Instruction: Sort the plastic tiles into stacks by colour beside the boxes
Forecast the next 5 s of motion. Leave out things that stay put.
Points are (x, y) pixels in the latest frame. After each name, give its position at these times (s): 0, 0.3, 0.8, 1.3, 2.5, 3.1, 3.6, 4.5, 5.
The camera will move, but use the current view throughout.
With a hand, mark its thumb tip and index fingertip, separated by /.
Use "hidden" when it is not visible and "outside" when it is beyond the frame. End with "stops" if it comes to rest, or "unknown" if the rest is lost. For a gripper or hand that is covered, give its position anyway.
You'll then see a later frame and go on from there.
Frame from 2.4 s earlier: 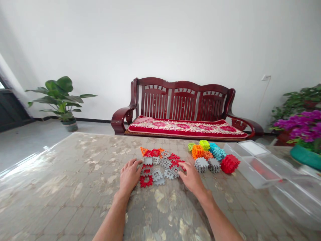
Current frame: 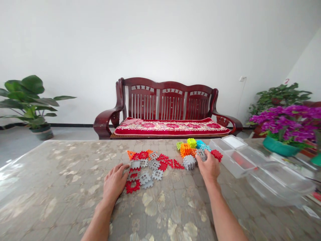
grey square lattice tile: (154, 165) (154, 165) (154, 165) (155, 165) (167, 168) (162, 162) (162, 162) (201, 156) (201, 158)
right hand: (197, 156)/(204, 151) (200, 158)/(206, 153) (200, 160)/(205, 154) (158, 168)/(157, 161) (168, 174)/(168, 162) (166, 168)/(165, 157) (166, 167)/(161, 156) (201, 158)/(205, 155) (201, 161)/(206, 155)

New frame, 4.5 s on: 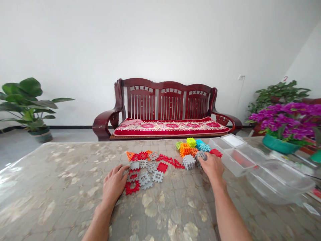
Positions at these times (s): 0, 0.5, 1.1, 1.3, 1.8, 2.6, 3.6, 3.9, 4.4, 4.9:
grey square lattice tile: (201, 155) (200, 157) (202, 156) (195, 155) (189, 158) (201, 157) stops
grey square lattice tile: (153, 156) (153, 156) (153, 156) (153, 156) (153, 156) (153, 156) (153, 157) (155, 155) (166, 163) (165, 163)
right hand: (200, 157)/(204, 154) (201, 160)/(205, 155) (200, 158)/(207, 153) (194, 157)/(199, 151) (189, 161)/(193, 155) (200, 158)/(207, 153) (152, 161)/(152, 154) (155, 157)/(155, 158) (171, 160)/(170, 158) (166, 167)/(166, 158)

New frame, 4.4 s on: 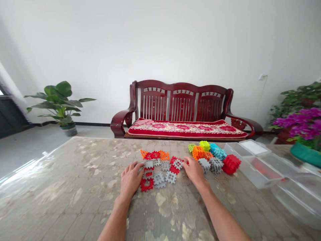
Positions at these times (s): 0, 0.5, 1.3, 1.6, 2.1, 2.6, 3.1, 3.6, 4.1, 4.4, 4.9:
grey square lattice tile: (178, 164) (177, 164) (217, 159) (216, 160) (216, 161) (216, 161) (216, 161) (216, 161) (216, 161) hidden hidden
grey square lattice tile: (159, 179) (159, 179) (159, 179) (159, 179) (159, 179) (157, 176) (165, 166) (183, 168) (182, 168) (208, 156) (216, 160)
right hand: (184, 162)/(182, 159) (179, 168)/(179, 159) (218, 161)/(224, 156) (216, 159)/(217, 154) (175, 176)/(171, 168) (153, 182)/(151, 168) (171, 163)/(166, 162) (183, 170)/(184, 161) (183, 171)/(183, 159) (206, 158)/(207, 147) (216, 160)/(219, 152)

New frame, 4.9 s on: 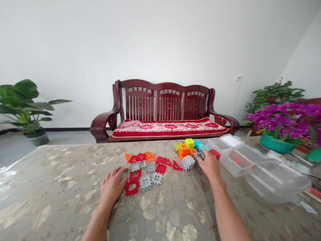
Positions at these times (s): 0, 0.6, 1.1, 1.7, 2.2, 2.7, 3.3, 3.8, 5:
grey square lattice tile: (151, 167) (151, 167) (159, 160) (169, 170) (167, 170) (167, 170) (166, 170) (167, 169) (200, 156)
right hand: (200, 157)/(202, 149) (152, 170)/(150, 165) (159, 164)/(156, 160) (170, 175)/(170, 163) (170, 175)/(168, 162) (168, 176)/(167, 163) (169, 177)/(165, 164) (168, 175)/(166, 163) (202, 157)/(206, 148)

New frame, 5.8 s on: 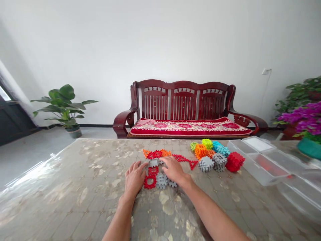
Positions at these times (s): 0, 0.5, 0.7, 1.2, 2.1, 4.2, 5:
light grey square toothed tile: (153, 163) (155, 162) (172, 159) (181, 163) (206, 159) hidden (203, 162)
right hand: (165, 167)/(159, 161) (161, 159)/(158, 159) (174, 154)/(169, 154) (182, 165)/(182, 156) (208, 163)/(210, 153) unknown

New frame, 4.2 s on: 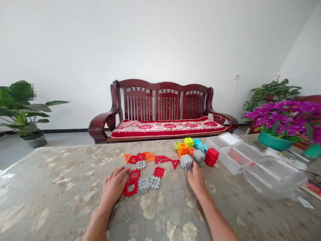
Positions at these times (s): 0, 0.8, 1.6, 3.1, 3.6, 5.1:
grey square lattice tile: (141, 165) (141, 165) (141, 165) (139, 166) (148, 166) (150, 170)

